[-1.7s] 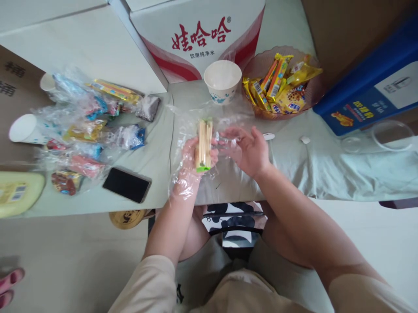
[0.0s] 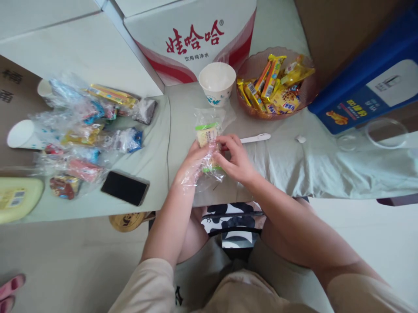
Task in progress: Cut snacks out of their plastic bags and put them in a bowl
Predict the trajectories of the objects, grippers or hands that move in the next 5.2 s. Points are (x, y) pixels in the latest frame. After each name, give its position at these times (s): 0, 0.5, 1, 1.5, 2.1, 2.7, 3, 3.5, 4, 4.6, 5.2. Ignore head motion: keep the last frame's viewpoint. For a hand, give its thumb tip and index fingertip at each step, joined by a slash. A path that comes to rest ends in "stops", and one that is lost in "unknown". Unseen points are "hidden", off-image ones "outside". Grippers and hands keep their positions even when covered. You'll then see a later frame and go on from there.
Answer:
green-edged cracker packet: (208, 146) (213, 146) (223, 149) (212, 147) (207, 144) (216, 138) (201, 136) (209, 139) (206, 138) (218, 152) (225, 145)
clear plastic bag: (206, 151) (213, 155) (221, 154) (211, 162) (206, 152) (217, 140) (203, 136) (210, 139) (208, 139) (219, 158) (210, 156)
white utility knife: (251, 139) (251, 139) (251, 139) (251, 139) (251, 139) (251, 139) (238, 143) (221, 145) (240, 141) (243, 133) (237, 134)
left hand: (215, 142)/(211, 139) (226, 154)/(219, 139) (234, 165)/(228, 141) (215, 147)/(214, 138) (215, 138)/(214, 138) (230, 161)/(221, 134) (209, 139)/(199, 132) (221, 147)/(206, 133) (211, 141)/(202, 132) (219, 146)/(217, 138) (208, 134)/(214, 135)
right hand: (214, 154)/(210, 143) (214, 164)/(211, 139) (218, 148)/(220, 130) (219, 151)/(210, 152) (207, 168)/(208, 170) (225, 144)/(229, 148) (242, 143)/(235, 137) (224, 152)/(227, 149) (237, 144)/(237, 141) (241, 137)/(244, 142) (225, 148)/(231, 136)

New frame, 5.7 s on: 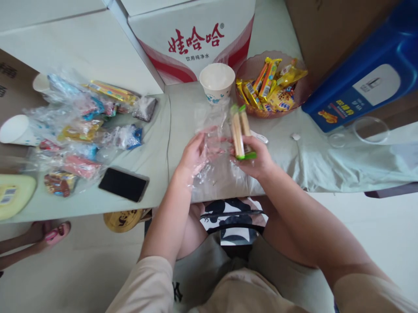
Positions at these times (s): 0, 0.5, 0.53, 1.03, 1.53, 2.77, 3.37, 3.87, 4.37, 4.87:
green-edged cracker packet: (241, 133) (250, 132) (250, 133) (268, 134) (273, 42) (262, 68) stops
clear plastic bag: (210, 150) (192, 147) (191, 147) (182, 126) (195, 134) (221, 134) (208, 142) (205, 145) (201, 138) (199, 151)
left hand: (207, 130)/(216, 130) (184, 128)/(194, 117) (179, 127)/(188, 115) (173, 123)/(182, 118) (178, 118)/(188, 122) (183, 124)/(181, 130) (151, 119)/(166, 122) (164, 121)/(175, 114) (150, 120)/(161, 108) (160, 125)/(171, 114)
right hand: (237, 137)/(232, 134) (267, 132)/(239, 125) (266, 133)/(239, 125) (243, 147)/(246, 141) (263, 67)/(278, 43) (258, 134)/(263, 137) (251, 138)/(257, 141) (238, 141)/(236, 135) (254, 134)/(246, 123) (235, 139)/(227, 135)

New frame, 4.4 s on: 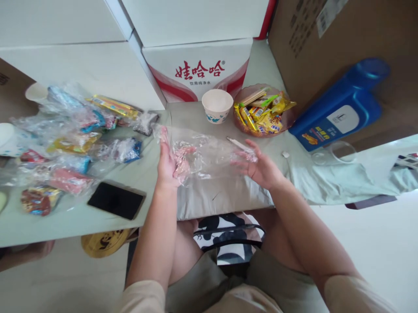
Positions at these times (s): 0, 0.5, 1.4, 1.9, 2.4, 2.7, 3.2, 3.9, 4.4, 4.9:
clear plastic bag: (206, 155) (203, 167) (193, 173) (186, 172) (213, 162) (216, 165) (219, 167) (221, 173) (212, 169) (217, 191)
left hand: (160, 138)/(169, 126) (167, 142)/(178, 132) (156, 144)/(172, 135) (153, 140)/(160, 130) (179, 140)/(185, 144) (189, 145)/(182, 140) (187, 143)/(187, 146) (197, 152)/(194, 149) (186, 145)/(187, 149) (188, 147)/(188, 153)
right hand: (255, 153)/(245, 142) (237, 156)/(227, 152) (216, 175)/(215, 155) (216, 175)/(209, 175) (246, 155)/(245, 152) (252, 152)/(251, 149) (250, 152)/(250, 150) (250, 156)/(250, 149) (244, 161)/(244, 162) (240, 189)/(245, 193)

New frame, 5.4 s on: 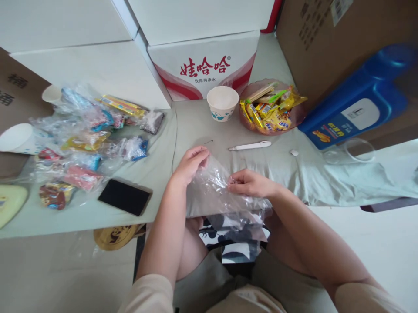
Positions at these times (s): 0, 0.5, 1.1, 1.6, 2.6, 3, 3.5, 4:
clear plastic bag: (225, 191) (224, 158) (228, 164) (228, 166) (228, 162) (222, 169) (223, 166) (231, 174)
left hand: (211, 153)/(208, 157) (209, 146)/(232, 157) (218, 153)/(219, 150) (214, 152)/(215, 151) (208, 142)/(218, 154) (186, 134)/(201, 152) (187, 136)/(212, 158) (221, 169)/(217, 157)
right hand: (224, 191)/(230, 194) (232, 158)/(237, 167) (238, 160)/(235, 153) (235, 163)/(235, 165) (234, 161)/(236, 170) (238, 159)/(236, 159) (241, 167)/(245, 174) (248, 159)/(246, 143)

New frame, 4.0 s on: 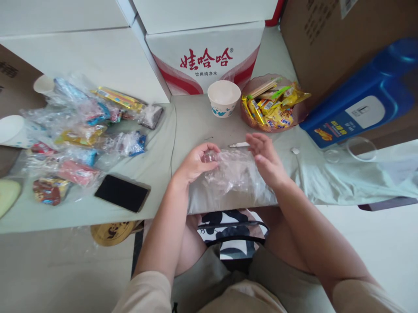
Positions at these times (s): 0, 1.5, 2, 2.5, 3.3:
clear plastic bag: (232, 171) (244, 154) (224, 78) hidden hidden
white paper bowl with teal pattern: (224, 98) (224, 98) (224, 98) (230, 90) (300, 58)
left hand: (221, 166)/(217, 154) (251, 154)/(245, 148) (220, 91)/(219, 91) (228, 105)/(226, 101) (278, 84)/(276, 83)
right hand: (250, 157)/(248, 140) (249, 159)/(247, 158) (258, 144)/(253, 144) (273, 127)/(269, 127) (277, 135)/(274, 136)

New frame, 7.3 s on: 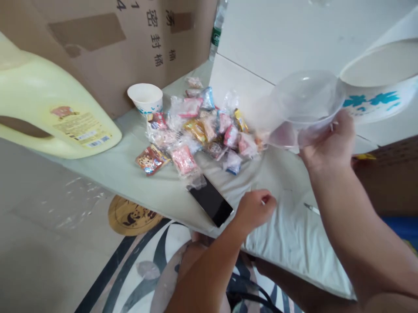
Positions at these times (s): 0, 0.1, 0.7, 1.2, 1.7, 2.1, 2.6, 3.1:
white paper bowl with teal pattern: (382, 83) (417, 112) (327, 194) (348, 175) (298, 164) (303, 167) stops
wide clear plastic bowl: (304, 109) (319, 134) (363, 172) (392, 198) (333, 177) (336, 184) stops
small orange snack in clear wrap: (263, 139) (263, 139) (263, 139) (263, 139) (263, 139) (312, 170) (301, 187) (415, 236)
left hand: (274, 202)/(272, 209) (277, 197)/(276, 205) (323, 218)/(324, 192) (317, 204)/(316, 190) (302, 193)/(301, 186) (295, 186)/(293, 187) (282, 179)/(280, 181) (341, 232)/(325, 211)
right hand: (337, 113)/(306, 113) (366, 141)/(343, 139) (339, 210)/(332, 206) (358, 191)/(352, 190) (316, 184)/(309, 174) (281, 174)/(270, 164) (273, 187)/(264, 178) (339, 223)/(327, 207)

